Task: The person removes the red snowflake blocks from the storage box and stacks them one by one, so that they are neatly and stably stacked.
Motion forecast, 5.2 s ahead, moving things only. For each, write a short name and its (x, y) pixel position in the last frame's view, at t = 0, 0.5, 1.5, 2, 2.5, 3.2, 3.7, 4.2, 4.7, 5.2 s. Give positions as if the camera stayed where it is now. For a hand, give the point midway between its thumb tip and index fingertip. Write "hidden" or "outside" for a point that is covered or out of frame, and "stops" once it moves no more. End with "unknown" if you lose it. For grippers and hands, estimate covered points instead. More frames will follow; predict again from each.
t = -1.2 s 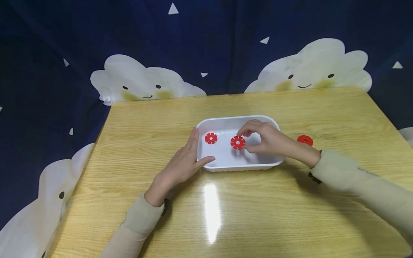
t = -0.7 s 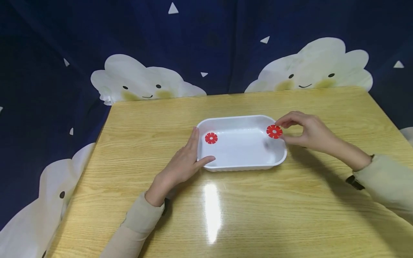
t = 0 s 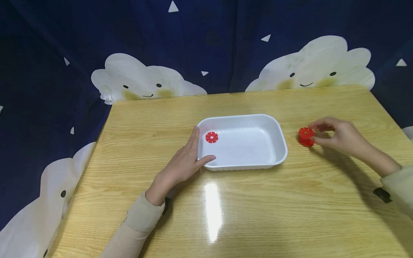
red snowflake block: (212, 138) (212, 138) (212, 138) (212, 138) (212, 138) (211, 137) (212, 138) (212, 140) (215, 142) (230, 138)
right hand: (313, 134) (313, 139) (282, 127) (242, 130) (220, 135) (216, 138) (215, 138) (217, 140) (219, 141) (235, 139)

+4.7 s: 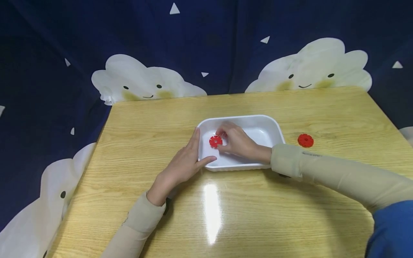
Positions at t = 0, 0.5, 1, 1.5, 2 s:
red snowflake block: (216, 142) (230, 138) (263, 131) (297, 127) (308, 136)
right hand: (220, 141) (235, 140) (268, 132) (302, 129) (314, 137)

